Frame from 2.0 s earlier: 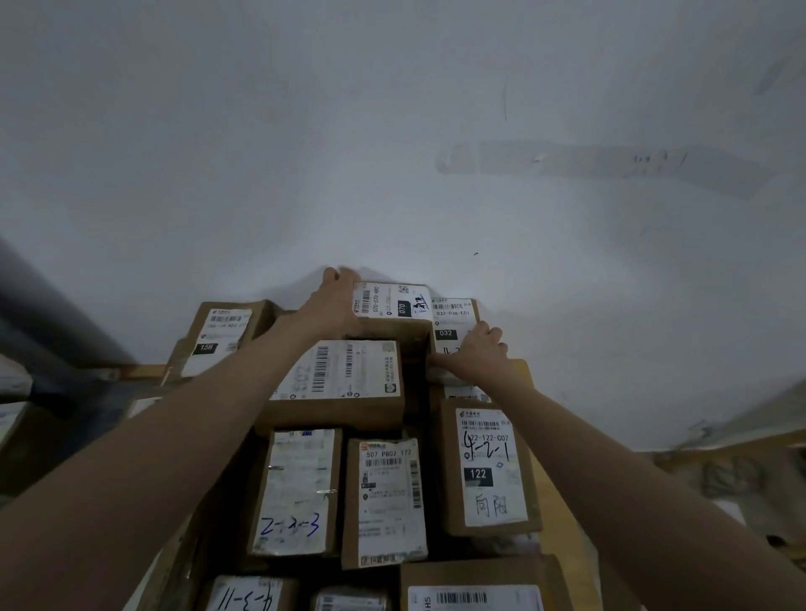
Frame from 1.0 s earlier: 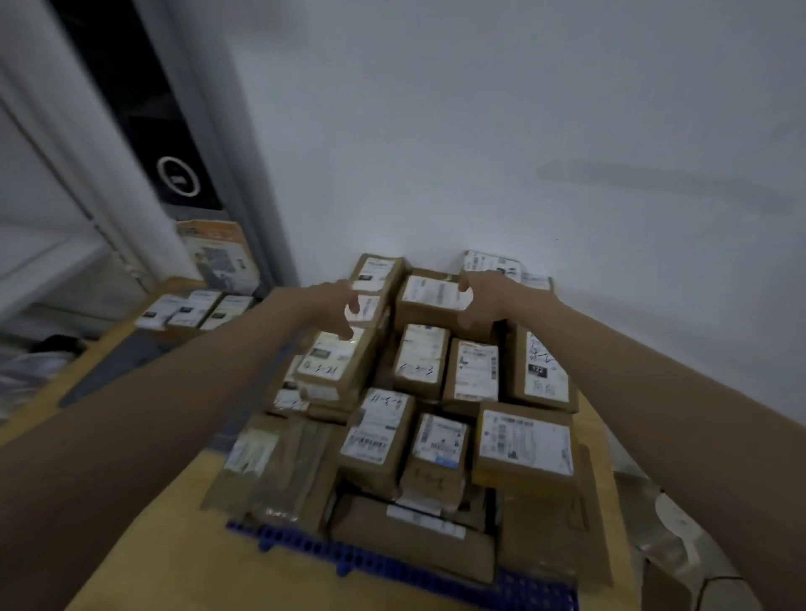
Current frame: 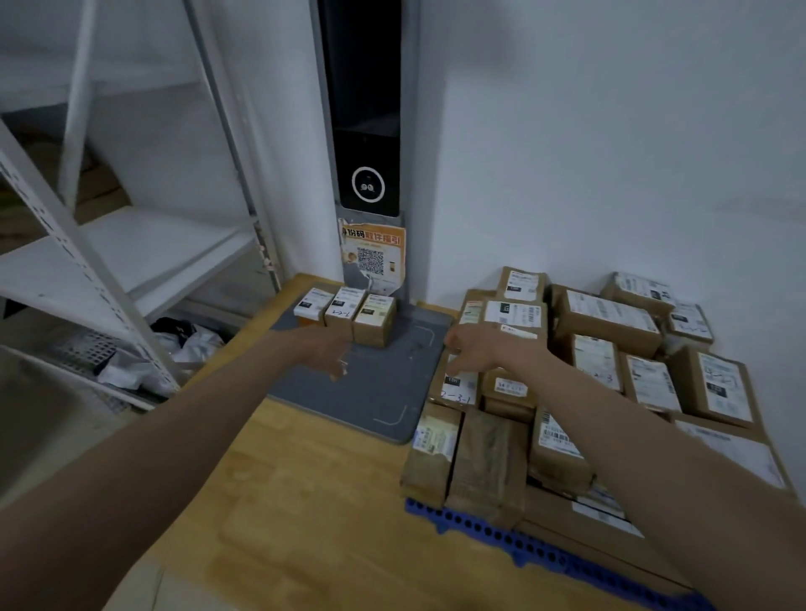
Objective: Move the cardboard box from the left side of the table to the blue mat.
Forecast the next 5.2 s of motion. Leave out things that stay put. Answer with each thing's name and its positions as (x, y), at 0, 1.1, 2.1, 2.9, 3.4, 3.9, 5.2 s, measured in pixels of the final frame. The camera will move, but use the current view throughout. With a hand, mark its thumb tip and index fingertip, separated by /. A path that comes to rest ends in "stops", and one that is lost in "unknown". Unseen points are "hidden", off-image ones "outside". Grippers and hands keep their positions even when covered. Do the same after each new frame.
small cardboard box with white 220 label: (344, 310) (344, 310) (347, 303) (342, 314) (347, 354) (428, 425) (505, 414)
small cardboard box with yellowish 032 label: (374, 317) (374, 317) (379, 308) (386, 316) (396, 368) (521, 464) (634, 452)
left hand: (340, 374)/(340, 353) (326, 325)/(319, 316) (357, 318)/(333, 300) (337, 332)/(316, 300) (334, 382)/(320, 339) (406, 475)/(398, 410) (481, 416)/(497, 379)
right hand: (445, 367)/(448, 339) (373, 339)/(394, 327) (355, 318)/(385, 307) (366, 336)/(414, 316) (386, 410)/(434, 373) (505, 519)/(575, 481) (605, 486)/(682, 482)

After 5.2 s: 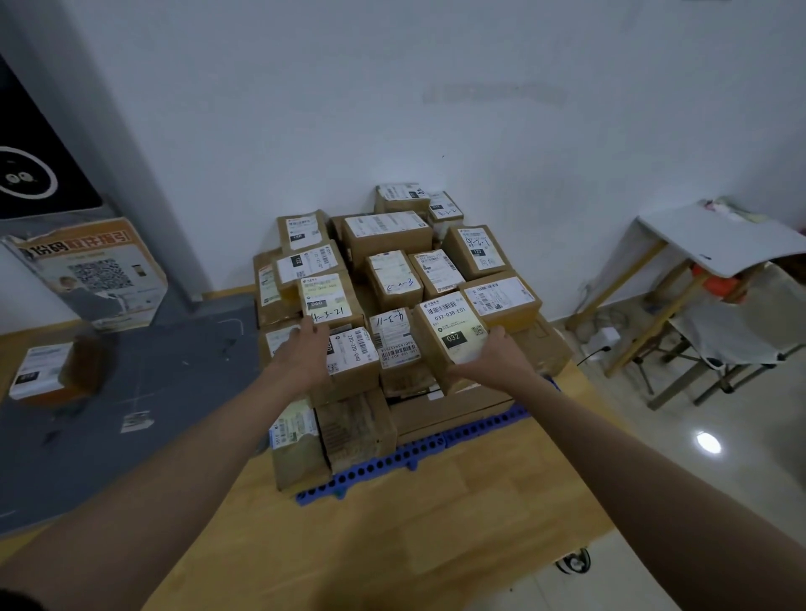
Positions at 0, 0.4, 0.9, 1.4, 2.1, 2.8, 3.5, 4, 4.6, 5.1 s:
small cardboard box with yellowish 032 label: (450, 333) (434, 291) (459, 216) (451, 210) (390, 237) (376, 262) (370, 271) (369, 281) stops
left hand: (323, 379)/(321, 335) (372, 334)/(356, 311) (397, 277)/(384, 270) (400, 283)/(381, 277) (353, 280)/(348, 266) (346, 298)/(337, 266) (341, 301)/(332, 269) (347, 297)/(330, 271) (330, 298)/(322, 282) (194, 380)/(200, 362)
right hand: (442, 373)/(485, 335) (424, 330)/(469, 295) (452, 247)/(487, 222) (447, 234)/(478, 213) (385, 254)/(416, 244) (360, 278)/(400, 266) (352, 286)/(393, 263) (366, 297)/(380, 273) (362, 288)/(364, 266) (298, 339)/(280, 323)

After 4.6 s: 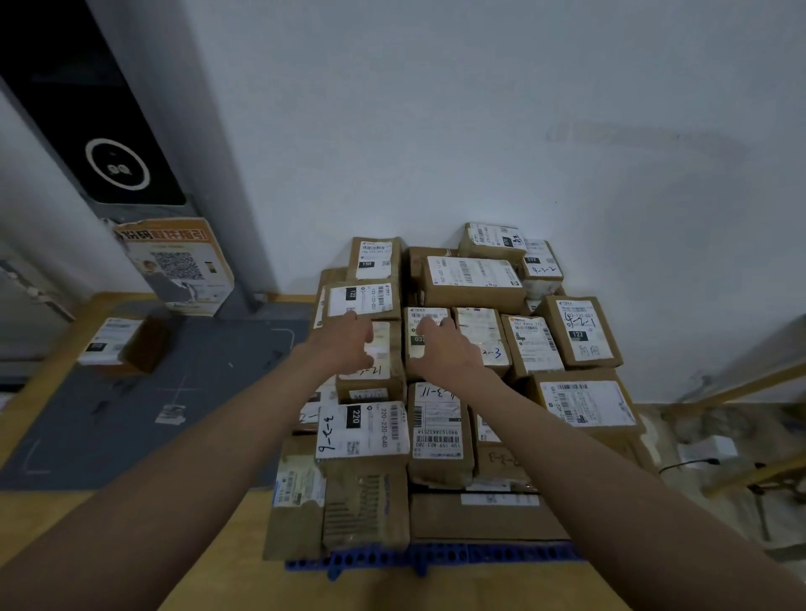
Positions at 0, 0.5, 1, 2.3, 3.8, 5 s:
small cardboard box with white 010 label: (122, 344) (122, 344) (122, 344) (120, 344) (190, 387) (489, 453)
left hand: (371, 360)/(370, 335) (197, 430)/(211, 407) (63, 550)/(68, 505) (82, 373)/(84, 353) (144, 433)/(162, 368) (468, 527)/(454, 428)
right hand: (410, 359)/(420, 330) (314, 416)/(304, 386) (177, 486)/(182, 461) (114, 372)/(141, 351) (158, 426)/(234, 341) (506, 520)/(544, 427)

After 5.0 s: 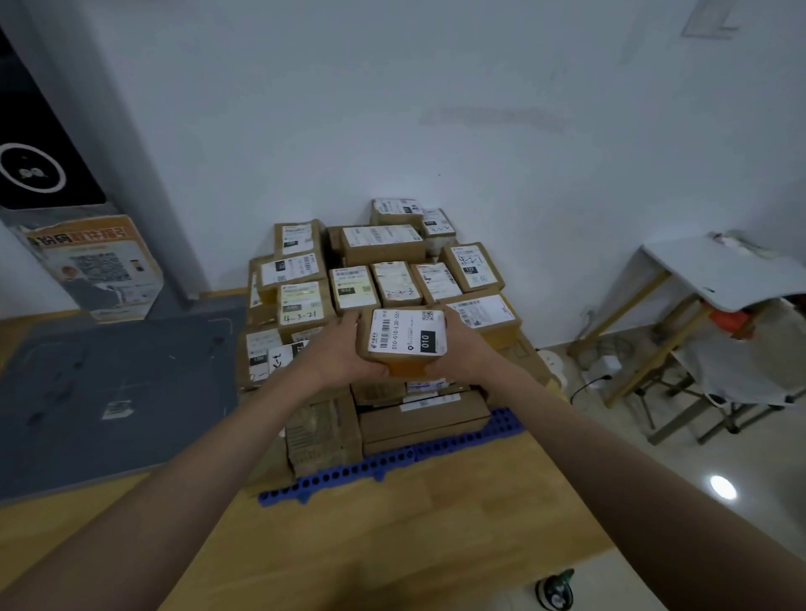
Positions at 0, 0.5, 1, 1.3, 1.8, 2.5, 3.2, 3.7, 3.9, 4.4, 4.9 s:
small cardboard box with white 010 label: (404, 338) (416, 407) (402, 403) stops
left hand: (393, 375)/(376, 322) (407, 440)/(382, 405) (394, 428)/(358, 397) (393, 433)/(359, 399) (394, 439)/(352, 395) (322, 516)/(278, 496) (253, 493)/(243, 429) (256, 485)/(251, 427) (250, 485)/(247, 430) (199, 434)/(194, 407) (214, 383)/(233, 369)
right hand: (421, 373)/(440, 312) (424, 423)/(428, 384) (421, 416)/(420, 385) (423, 421)/(422, 387) (429, 429)/(436, 387) (412, 487)/(419, 486) (306, 498)/(319, 461) (306, 489)/(318, 463) (309, 487)/(325, 470) (236, 446)/(246, 427) (197, 437)/(203, 426)

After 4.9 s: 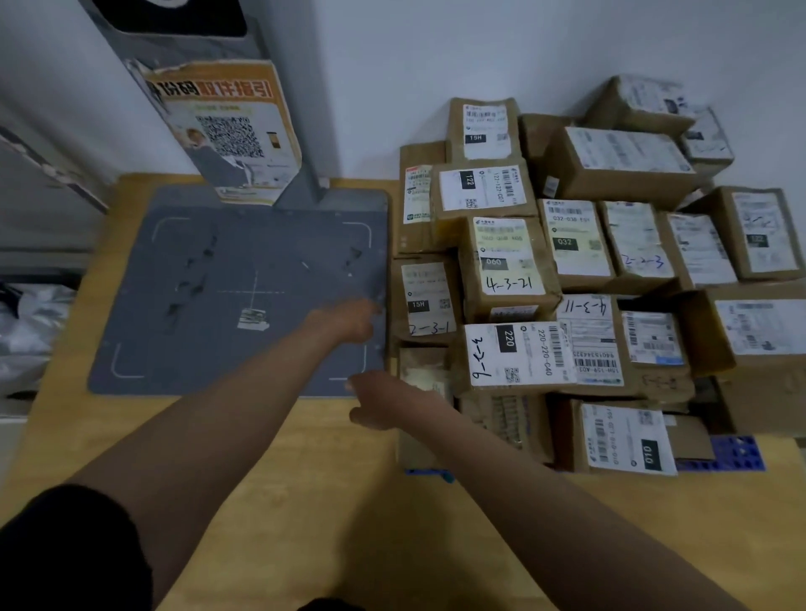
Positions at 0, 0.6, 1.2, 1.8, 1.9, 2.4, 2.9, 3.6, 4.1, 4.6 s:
left hand: (363, 325)/(380, 306) (367, 293)/(376, 286) (386, 270)/(393, 255) (380, 281)/(376, 268) (365, 289)/(361, 274) (376, 443)/(370, 402) (417, 457)/(419, 415) (436, 512)/(419, 482) (613, 520)/(611, 532) (607, 504)/(590, 501)
right hand: (356, 406)/(356, 383) (354, 359)/(354, 344) (363, 325)/(366, 323) (362, 336)/(364, 336) (364, 342)/(365, 336) (402, 459)/(414, 449) (445, 477)/(447, 464) (532, 546)/(526, 510) (676, 525)/(668, 496) (692, 513)/(669, 473)

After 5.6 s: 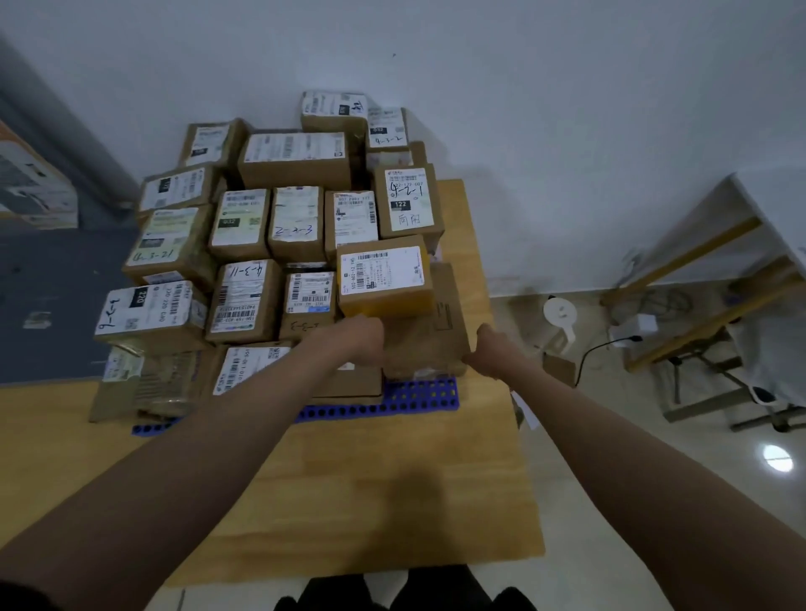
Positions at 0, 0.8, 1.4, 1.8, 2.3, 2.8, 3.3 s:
left hand: (378, 358)/(363, 361) (391, 344)/(379, 348) (375, 296)/(379, 240) (384, 249)/(376, 216) (371, 227)/(378, 214) (392, 202)/(394, 182) (395, 162)/(396, 144)
right hand: (464, 353)/(481, 339) (460, 337)/(466, 329) (429, 283)/(428, 285) (436, 248)/(445, 247) (429, 226)/(434, 219) (429, 216)/(431, 208) (444, 200)/(439, 196)

